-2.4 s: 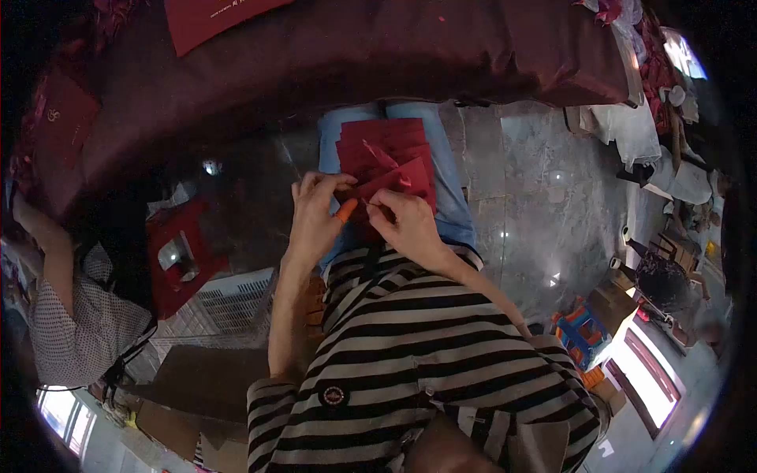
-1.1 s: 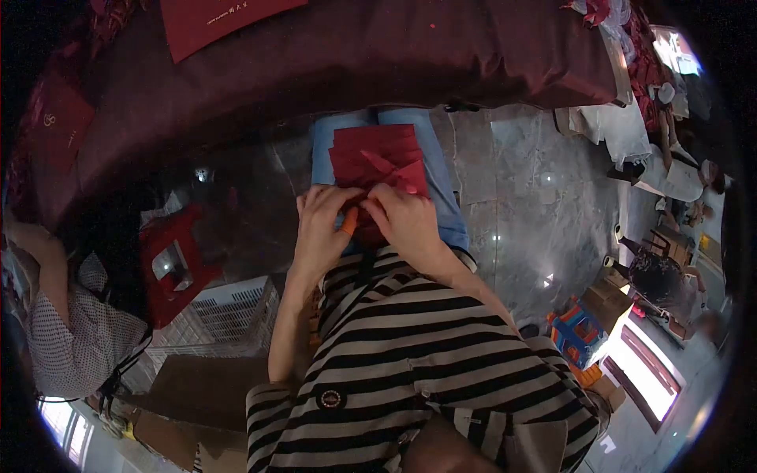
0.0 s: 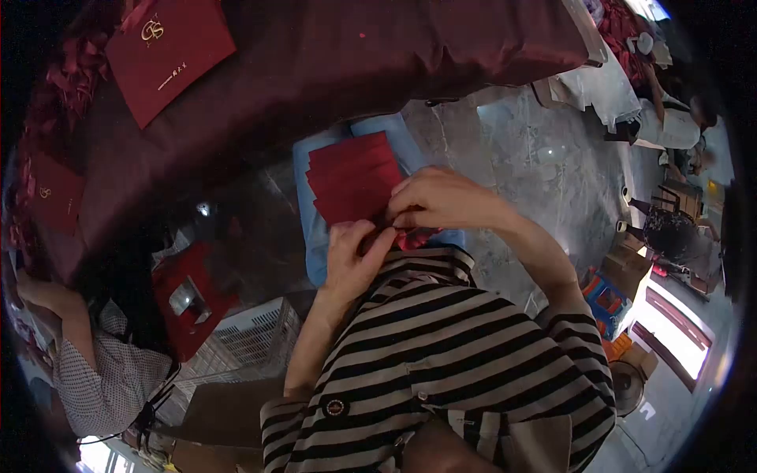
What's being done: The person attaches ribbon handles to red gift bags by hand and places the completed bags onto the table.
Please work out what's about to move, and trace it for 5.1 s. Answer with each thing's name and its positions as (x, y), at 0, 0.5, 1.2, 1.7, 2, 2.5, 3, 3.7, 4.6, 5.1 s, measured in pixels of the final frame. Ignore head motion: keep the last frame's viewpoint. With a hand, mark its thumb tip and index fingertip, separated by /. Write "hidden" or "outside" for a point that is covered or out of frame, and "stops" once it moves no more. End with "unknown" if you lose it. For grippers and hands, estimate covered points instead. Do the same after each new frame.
red paper gift bag: (396, 234) (413, 231) (383, 198) (394, 204) (376, 210) (383, 220) (386, 221) (411, 208) (409, 218) (399, 221)
red satin ribbon: (412, 238) (418, 231) (378, 151) stops
red satin ribbon: hidden hidden outside (537, 64) (513, 130) (410, 180) (447, 185) (429, 184) (434, 194) (425, 193)
left hand: (388, 242)/(389, 230) (400, 250)/(387, 206) (407, 236)/(400, 187) (388, 206)/(415, 172) (366, 205)/(359, 165) (366, 205)/(369, 183) (373, 203)/(386, 183) (403, 205)/(415, 192) (404, 213)/(406, 199) (407, 188)/(407, 185)
right hand: (399, 223)/(394, 218) (434, 210)/(425, 209) outside (600, 62)/(576, 55) (567, 153)/(562, 137) (407, 193)/(408, 185) (407, 199)/(417, 200) (429, 200)/(441, 195) (430, 230)/(442, 217) (432, 226)/(438, 213)

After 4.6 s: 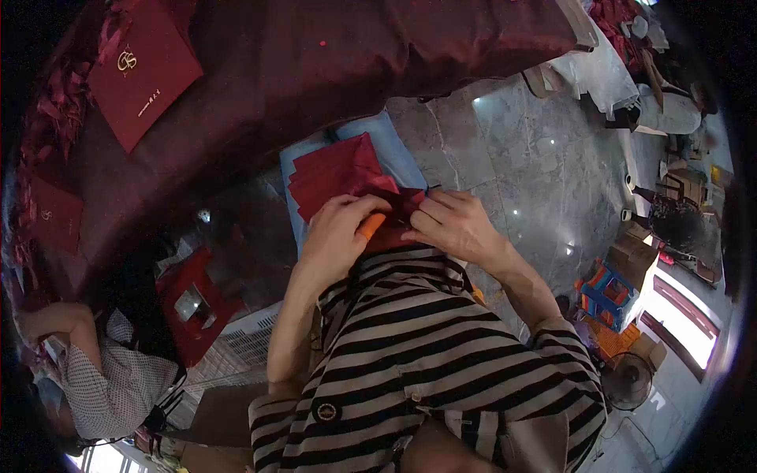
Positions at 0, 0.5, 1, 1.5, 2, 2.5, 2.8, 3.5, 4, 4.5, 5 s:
red paper gift bag: (388, 225) (378, 229) (380, 218) (387, 219) (361, 228) (356, 233) (356, 234) (373, 231) (386, 220) (391, 225) (402, 231)
red satin ribbon: (416, 197) (407, 197) (471, 207) (482, 194) (411, 184) (410, 180) (405, 178) (391, 202) (395, 219) (421, 226) (431, 172)
left hand: (382, 221)/(385, 205) (385, 195)/(386, 191) (352, 175)/(355, 163) (364, 219)/(372, 198) (346, 222)/(342, 193) (345, 219)/(341, 197) (345, 222)/(344, 201) (348, 226)/(350, 209) (365, 222)/(361, 210) (379, 241)/(390, 227) (371, 247)/(369, 218)
right hand: (411, 236)/(422, 222) (414, 231)/(418, 218) (588, 262)/(558, 241) (572, 188)/(566, 177) (366, 217)/(366, 207) (360, 218)/(364, 211) (359, 218)/(361, 209) (367, 213)/(374, 198) (372, 174)/(374, 161) (381, 225)/(386, 217) (445, 157)/(442, 160)

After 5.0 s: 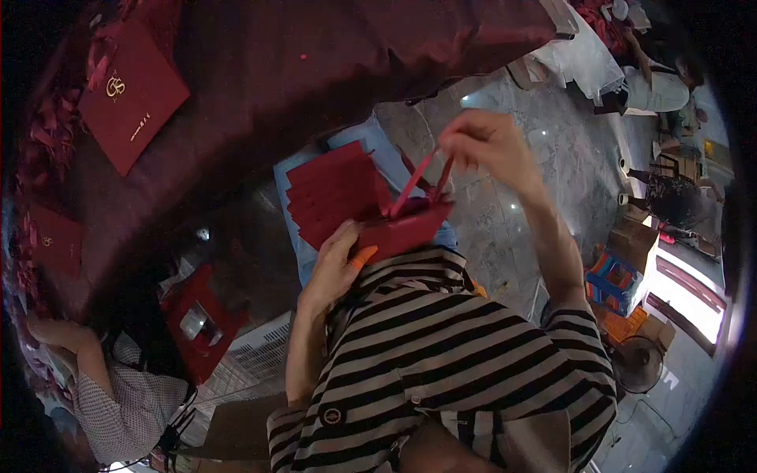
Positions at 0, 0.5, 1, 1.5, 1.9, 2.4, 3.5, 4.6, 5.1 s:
red paper gift bag: (400, 233) (338, 196) (72, 193) (148, 83) (136, 86) (129, 104) stops
red paper gift bag: (343, 215) (343, 215) (343, 215) (343, 215) (343, 215) (366, 220) (364, 234) (353, 241) (357, 228)
red satin ribbon: (423, 171) (309, 156) (217, 108) (110, 62) (104, 61) stops
red satin ribbon: outside outside outside outside (637, 96) (388, 187) (405, 177) (403, 184) (422, 223)
left hand: (370, 251)/(366, 222) (301, 205)/(306, 177) (125, 231)/(110, 200) (157, 112)/(109, 90) (138, 112)/(101, 102) (360, 204)/(355, 182) (348, 218)/(347, 196) (354, 217)/(351, 208) (319, 189)/(316, 179)
right hand: (435, 156)/(433, 159) (385, 184)/(377, 160) (399, 172)/(393, 155) outside (652, 72)/(643, 58) (388, 192)/(387, 191) (367, 203)/(372, 197) (377, 236)/(382, 216) (535, 265)/(488, 263)

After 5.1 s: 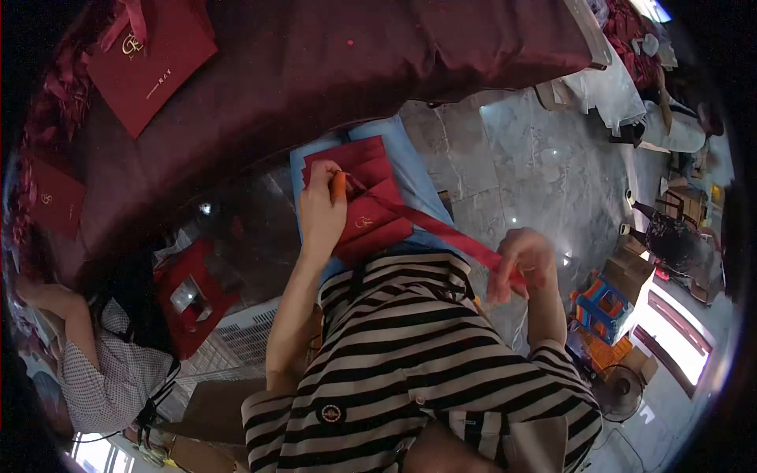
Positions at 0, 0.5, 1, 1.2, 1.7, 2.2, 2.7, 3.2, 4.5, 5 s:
red paper gift bag: (370, 225) (375, 224) (344, 238) (338, 237) (335, 245) (344, 245) (357, 241) (373, 237) (383, 204) (386, 232)
red satin ribbon: (440, 229) (453, 202) (369, 202) (375, 210) (376, 218) (339, 197) (361, 235) (394, 238) (360, 178) (360, 178)
left hand: (336, 179)/(334, 169) (352, 220)/(355, 191) (326, 234)/(328, 205) (324, 231)/(317, 202) (330, 235)/(325, 214) (332, 240)/(332, 220) (343, 235)/(343, 221) (370, 248)/(383, 245) (393, 240)/(391, 192) (389, 220)/(400, 186)
right hand: (543, 287)/(500, 279) (527, 215)/(510, 212) (352, 226)/(351, 217) (348, 229)/(350, 221) (338, 227)/(341, 221) (342, 231)/(350, 208) (355, 214)/(353, 205) (373, 229)/(366, 217) outside (506, 89)/(478, 58)

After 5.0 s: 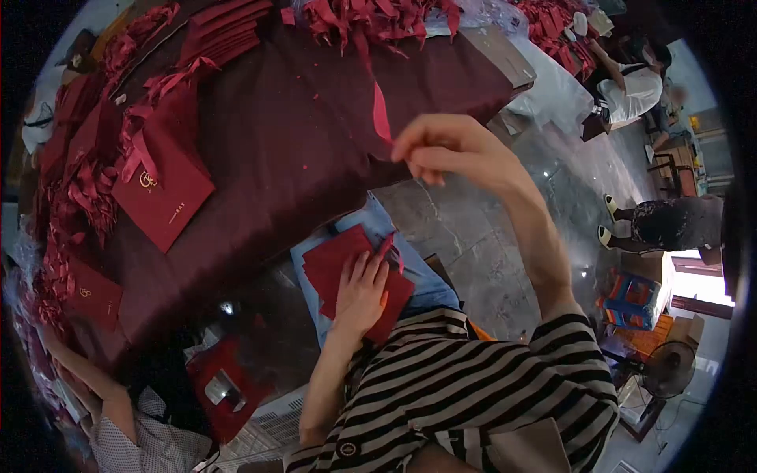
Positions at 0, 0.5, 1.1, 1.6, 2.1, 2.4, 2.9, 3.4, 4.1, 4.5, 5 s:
red paper gift bag: (382, 302) (366, 303) (362, 315) (363, 315) (370, 307) (361, 311) (375, 303) (374, 292) (373, 281) (364, 282) (360, 288)
red satin ribbon: (377, 101) (513, 130) (403, 263) (402, 264) (400, 260) (399, 261) (382, 262) (422, 276) (420, 242) (394, 263) (368, 243)
left hand: (385, 292)/(386, 261) (340, 292)/(340, 284) (349, 295)/(347, 281) (351, 296)/(347, 283) (353, 302)/(353, 287) (342, 293)/(346, 284) (365, 282)/(366, 275) (336, 257)/(332, 249) (349, 276)/(346, 260) (336, 288)/(331, 267) (343, 289)/(344, 273)
right hand: (417, 168)/(393, 152) (597, 172)/(590, 164) (369, 283)/(366, 277) (370, 291)/(370, 283) (367, 284)/(367, 273) (370, 298)/(368, 287) (383, 292)/(383, 275) (505, 305)/(465, 293) (485, 211)/(476, 205) (405, 241)/(396, 253) (357, 263)/(359, 261)

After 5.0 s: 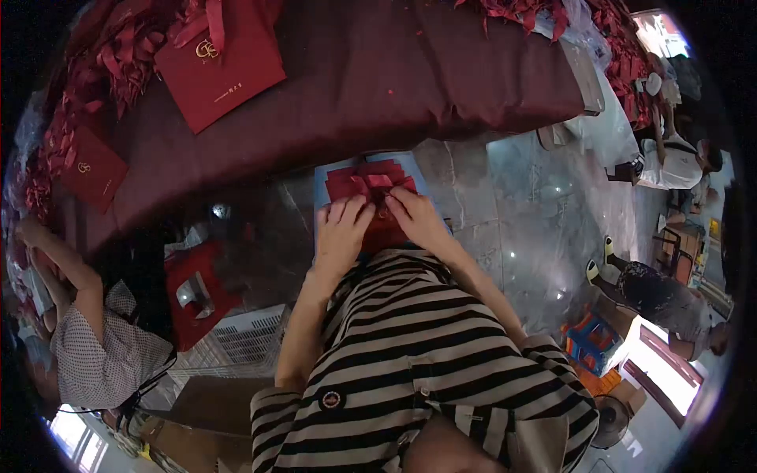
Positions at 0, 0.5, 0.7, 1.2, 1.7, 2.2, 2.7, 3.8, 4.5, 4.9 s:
red paper gift bag: (382, 226) (367, 230) (366, 228) (364, 233) (364, 235) (372, 233) (392, 223) (402, 225) (404, 227) (402, 239)
red satin ribbon: (406, 186) (401, 191) (399, 189) (397, 187) (398, 187) (403, 190) (404, 224) hidden (429, 223) (444, 173)
left hand: (364, 222)/(372, 206) (355, 218)/(354, 201) (354, 215)/(353, 199) (352, 215)/(354, 197) (353, 216)/(355, 200) (360, 220)/(358, 207) (372, 219)/(367, 208) (377, 228)/(386, 216) (395, 250)/(378, 196) (376, 256)/(379, 230)
right hand: (388, 201)/(388, 199) (373, 217)/(379, 214) (370, 213)/(377, 211) (367, 216)/(371, 213) (363, 214)/(367, 211) (371, 220)/(377, 213) (385, 177)/(397, 177) (389, 213)/(389, 207) (415, 209)/(413, 208) (464, 140)/(452, 142)

